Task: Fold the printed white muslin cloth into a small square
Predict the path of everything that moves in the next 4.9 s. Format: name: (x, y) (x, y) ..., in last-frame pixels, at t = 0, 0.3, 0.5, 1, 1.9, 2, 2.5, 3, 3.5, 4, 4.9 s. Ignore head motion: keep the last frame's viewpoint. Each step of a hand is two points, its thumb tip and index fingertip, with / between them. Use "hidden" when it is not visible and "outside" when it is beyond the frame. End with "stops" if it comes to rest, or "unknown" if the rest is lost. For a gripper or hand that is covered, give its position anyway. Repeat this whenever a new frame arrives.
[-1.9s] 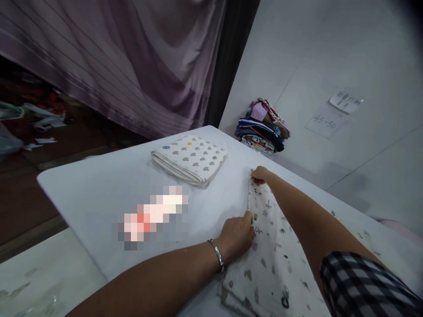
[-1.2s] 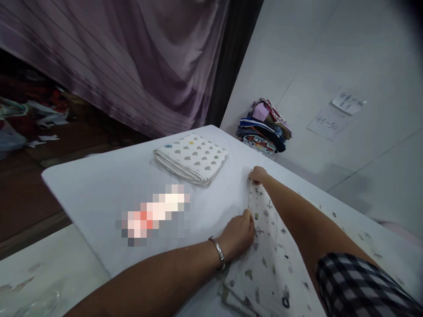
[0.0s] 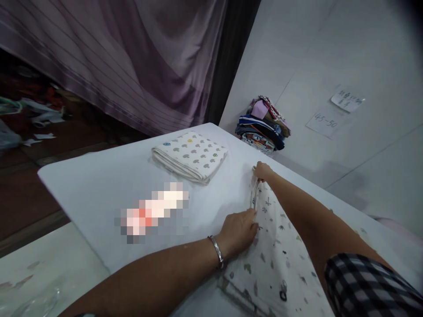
printed white muslin cloth: (295, 255) (294, 255) (294, 255) (293, 255) (292, 253) (292, 251) (306, 245) (324, 270) (310, 253) (318, 264) (324, 257)
left hand: (257, 225)/(256, 218) (253, 220)/(255, 216) (251, 225)/(250, 221) (245, 224)/(245, 222) (239, 218)/(242, 212) (240, 217)/(242, 211) (238, 218)/(244, 205) (237, 211)/(240, 200) (246, 207)/(239, 198) (247, 207)/(239, 200) (244, 211)/(241, 203)
right hand: (255, 172)/(257, 168) (253, 175)/(254, 169) (253, 178)/(253, 175) (251, 180)/(253, 181) (250, 171)/(253, 169) (250, 172)/(253, 168) (260, 200)/(257, 193) (275, 286)/(273, 253) outside/(396, 310) (361, 280)/(357, 258) (307, 202)/(306, 196)

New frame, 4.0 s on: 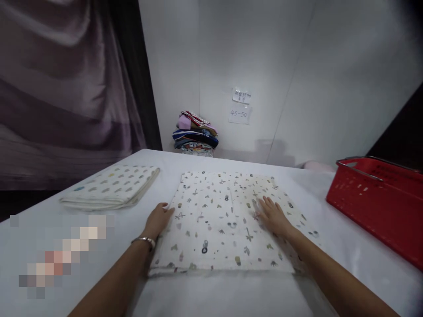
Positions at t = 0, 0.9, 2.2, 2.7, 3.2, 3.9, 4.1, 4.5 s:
printed white muslin cloth: (233, 218) (242, 212) (237, 218) (244, 220) (242, 228) (245, 224) stops
left hand: (172, 208)/(167, 206) (170, 213)/(169, 207) (173, 212)/(167, 212) (170, 247)/(166, 229) (177, 267)/(176, 253) (204, 268)/(204, 269) (210, 273)/(213, 267) (223, 268)/(227, 272)
right hand: (258, 212)/(259, 200) (232, 180)/(234, 175) unknown

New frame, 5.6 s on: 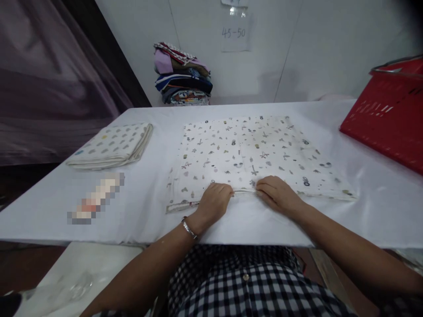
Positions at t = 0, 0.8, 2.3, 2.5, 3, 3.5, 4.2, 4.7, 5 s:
left hand: (231, 194)/(232, 196) (241, 199)/(242, 199) (239, 198)/(238, 195) (238, 197)/(236, 196) (238, 198)/(233, 200) (237, 200)/(238, 200) (244, 201)/(245, 202) (226, 199)/(231, 196) (202, 206)/(208, 203)

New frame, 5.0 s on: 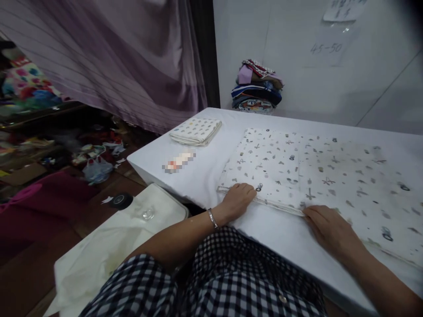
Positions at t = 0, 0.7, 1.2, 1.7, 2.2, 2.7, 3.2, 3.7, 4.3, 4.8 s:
left hand: (248, 196)/(253, 197) (222, 182)/(218, 187) (221, 186)/(217, 189) (221, 187)/(220, 186) (208, 182)/(210, 178) (280, 211)/(285, 207) (283, 206)/(285, 209) (283, 206)/(285, 209) (283, 217)/(284, 219) unknown
right hand: (310, 218)/(303, 213) (308, 221)/(301, 214) (308, 221)/(302, 214) (305, 219)/(296, 211) (296, 218)/(282, 216) (291, 211)/(287, 207) outside outside unknown

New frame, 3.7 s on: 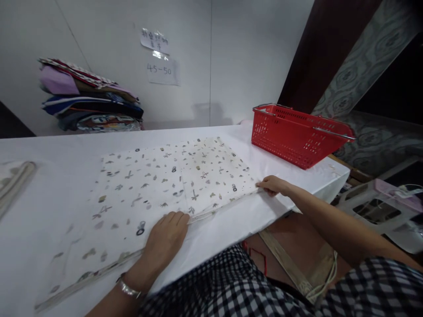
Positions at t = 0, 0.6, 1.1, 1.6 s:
left hand: (183, 223)/(187, 224) (189, 232)/(191, 234) unknown

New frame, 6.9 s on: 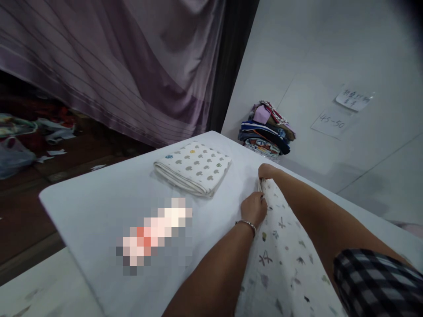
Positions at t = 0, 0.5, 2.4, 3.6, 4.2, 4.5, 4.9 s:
printed white muslin cloth: (311, 277) (329, 280) (318, 282) (340, 299) (327, 282) (332, 289) (348, 305)
left hand: (262, 199)/(264, 194) (261, 196)/(259, 195) (257, 195)/(253, 197) (259, 192)/(253, 188) (256, 191)/(251, 189) (259, 192)/(252, 189) (263, 201)/(255, 200)
right hand: (253, 175)/(254, 172) (265, 175)/(262, 175) (253, 169)/(254, 168) (337, 236)/(331, 220) (392, 254)/(393, 248) (401, 269)/(399, 258) outside/(410, 306)

